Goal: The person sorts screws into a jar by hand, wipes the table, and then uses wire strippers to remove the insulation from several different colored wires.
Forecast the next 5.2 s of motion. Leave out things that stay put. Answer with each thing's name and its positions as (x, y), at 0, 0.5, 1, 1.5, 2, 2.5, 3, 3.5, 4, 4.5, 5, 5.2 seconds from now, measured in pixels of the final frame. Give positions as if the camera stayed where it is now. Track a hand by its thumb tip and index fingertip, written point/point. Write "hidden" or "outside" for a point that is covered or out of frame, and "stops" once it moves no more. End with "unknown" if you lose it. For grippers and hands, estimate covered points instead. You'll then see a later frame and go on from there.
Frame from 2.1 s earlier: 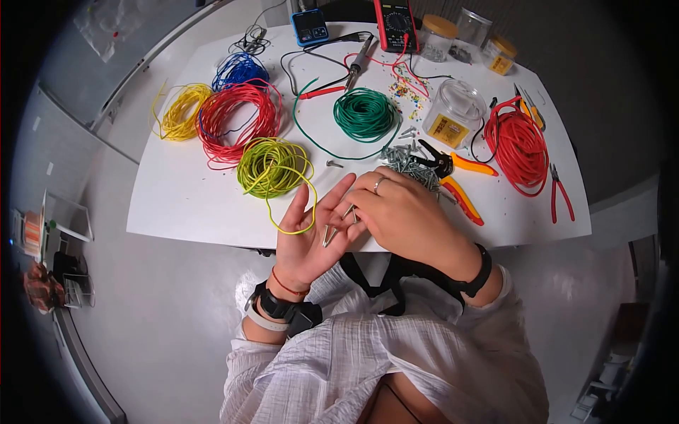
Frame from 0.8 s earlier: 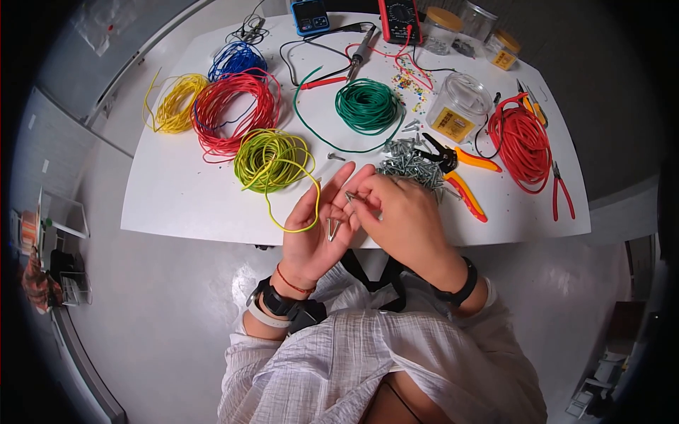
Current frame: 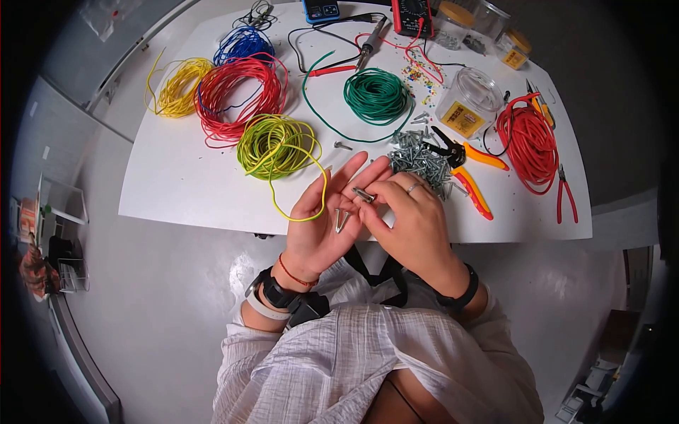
pile of silver screws: (419, 161) (419, 161) (419, 161) (419, 161) (419, 161) (419, 161) (419, 161) (419, 161) (419, 161) (423, 172) stops
small bunch of silver screws: (352, 207) (357, 213) (349, 215) (406, 189) hidden hidden hidden hidden hidden hidden hidden hidden
left hand: (324, 169)/(365, 154) (332, 176)/(374, 163) (338, 180)/(378, 176) (349, 188)/(359, 193) (347, 166)/(344, 156) (335, 164)/(329, 157) (356, 152)/(364, 161) (398, 161)/(386, 158) (393, 161)/(399, 141) (390, 183)/(421, 167) (413, 182)/(437, 156) (405, 195)/(429, 173)
right hand: (367, 206)/(374, 192) (370, 213)/(375, 201) (357, 214)/(364, 199) (414, 191)/(418, 176) (420, 198)/(425, 191) (420, 201)/(427, 188) (422, 199)/(431, 190) (451, 190)/(457, 179) (452, 185)/(456, 167) stops

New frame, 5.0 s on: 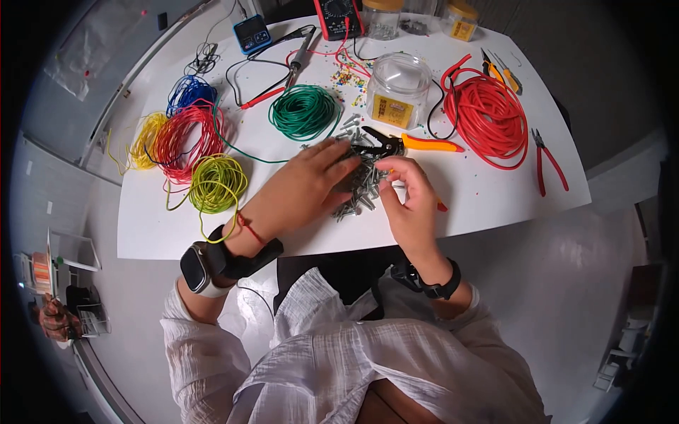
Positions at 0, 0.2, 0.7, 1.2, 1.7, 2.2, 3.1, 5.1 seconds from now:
pile of silver screws: (359, 178) (355, 175) (337, 172) stops
left hand: (338, 190)/(357, 158) (334, 204)/(353, 178) (280, 207)/(290, 188) (280, 197)/(287, 180) (281, 192)/(290, 176) (281, 197)/(292, 187) (293, 211)/(299, 200) unknown
right hand: (384, 185)/(381, 167) (385, 184)/(383, 165) (383, 203)/(379, 191) (368, 199)/(359, 186) (366, 191)/(360, 183) (366, 185)/(359, 177) (372, 186)/(369, 176) unknown

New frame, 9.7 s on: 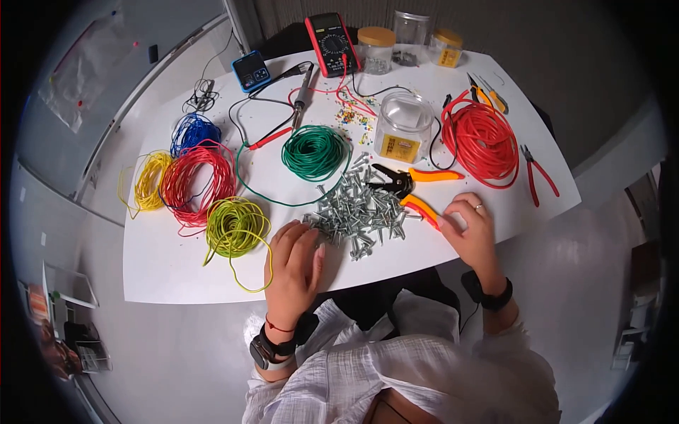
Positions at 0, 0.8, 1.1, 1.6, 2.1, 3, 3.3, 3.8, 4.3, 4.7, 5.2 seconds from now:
clear plastic jar with yellow label: (403, 128) (403, 128) (403, 128) (403, 128) (403, 128) (474, 113) (435, 305) (410, 312) (422, 255) (376, 231) (382, 237)
orange-handled wire stripper: (411, 187) (411, 187) (428, 182) (437, 179) (448, 178) (456, 182) stops
pile of silver screws: (355, 209) (355, 209) (355, 209) (355, 209) (355, 209) (366, 209) (368, 206) (370, 199) (364, 189) (359, 197) (350, 209)
coil of dark green wire: (313, 153) (313, 153) (313, 153) (313, 153) (313, 132) (329, 142) stops
left hand: (320, 251)/(313, 233) (317, 248)/(312, 229) (312, 240)/(304, 221) (302, 192)/(300, 182) (281, 157)/(272, 150) (377, 249)/(360, 197) (379, 251)/(375, 207) (368, 223)/(364, 200) (354, 187)/(352, 175) (395, 149)/(393, 151) (401, 222)/(407, 205)
right hand: (441, 222)/(452, 214) (436, 223)/(448, 217) (454, 209)/(467, 205) (456, 208)/(467, 203) (466, 204)/(475, 199) (484, 166)/(502, 166) (449, 329)/(467, 314) (427, 333)/(441, 315) (436, 293)/(455, 268) (388, 269)/(413, 249) (386, 267)/(409, 246)

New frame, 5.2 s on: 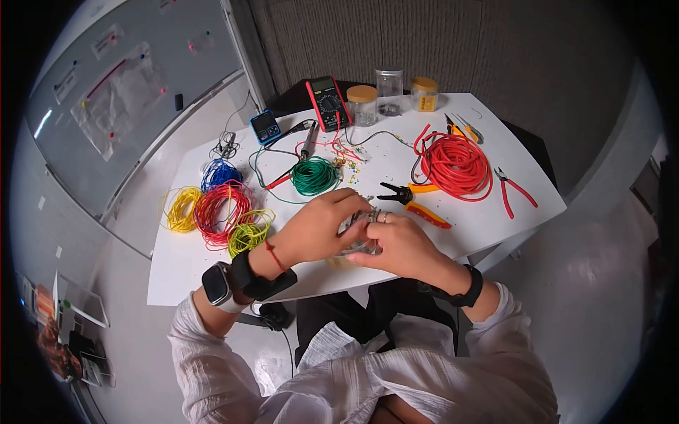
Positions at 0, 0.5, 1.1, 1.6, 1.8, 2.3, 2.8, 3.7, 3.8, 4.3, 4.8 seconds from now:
clear plastic jar with yellow label: (352, 240) (362, 211) (388, 149) (391, 148) (402, 169) (408, 183) (379, 203) (363, 206) (380, 207) (409, 309) (388, 305)
pile of silver screws: (332, 223) (318, 230) (318, 230) (359, 219) (366, 218) (371, 216) (332, 218) (332, 218) (332, 218) (363, 218) (372, 220)
left hand: (361, 224)/(364, 212) (309, 212)/(307, 205) (318, 272)/(311, 239) (368, 245)/(358, 199) (367, 240)/(364, 202) (356, 222)/(355, 209) (345, 149)/(343, 145) (332, 191)/(337, 180) (320, 212)/(326, 196) (334, 239)/(313, 208) (367, 240)/(348, 204)
right hand: (355, 260)/(373, 246) (369, 239)/(390, 228) (386, 158)/(406, 158) (392, 162)/(411, 162) (406, 182)/(428, 180) (414, 202)/(432, 195) (390, 225)/(410, 213) (375, 231)/(398, 219) (393, 235)/(415, 223) (428, 331)/(441, 313) (399, 327)/(414, 314)

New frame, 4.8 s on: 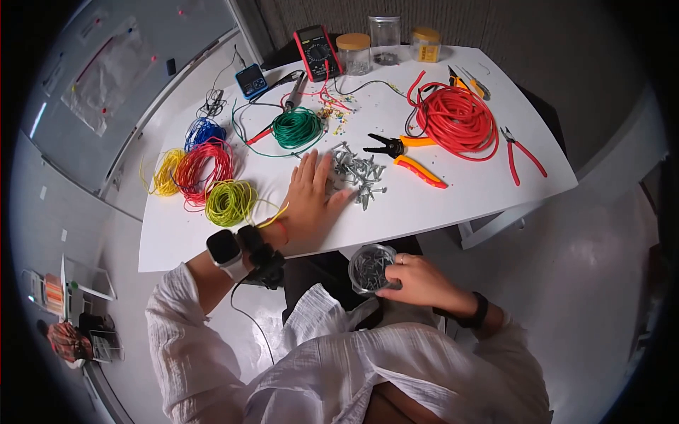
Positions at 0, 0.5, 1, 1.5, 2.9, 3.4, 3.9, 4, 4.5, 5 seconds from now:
clear plastic jar with yellow label: (372, 270) (371, 268) (374, 264) (372, 267) (368, 267) (368, 267) (389, 278) (399, 279) (333, 214) (333, 208)
pile of silver screws: (353, 175) (366, 176) (360, 180) (360, 180) (357, 205) (355, 203) (348, 194) (346, 192) (308, 123) (321, 195)
left hand: (348, 197)/(328, 157) (382, 205)/(378, 162) (353, 217)/(354, 168) (350, 210)/(330, 165) (363, 234)/(377, 210) (367, 232)/(378, 199) (360, 205)/(356, 194) (353, 199)/(349, 191) (336, 125)/(336, 118) (342, 163)/(340, 161)
right hand: (382, 297)/(399, 283) (378, 290)/(396, 279) (381, 287)/(398, 277) (377, 288)/(395, 279) (373, 286)/(394, 276) (370, 287)/(389, 277) (396, 305)/(419, 294) (408, 310)/(432, 295) (345, 247)/(381, 228) (336, 229)/(375, 212)

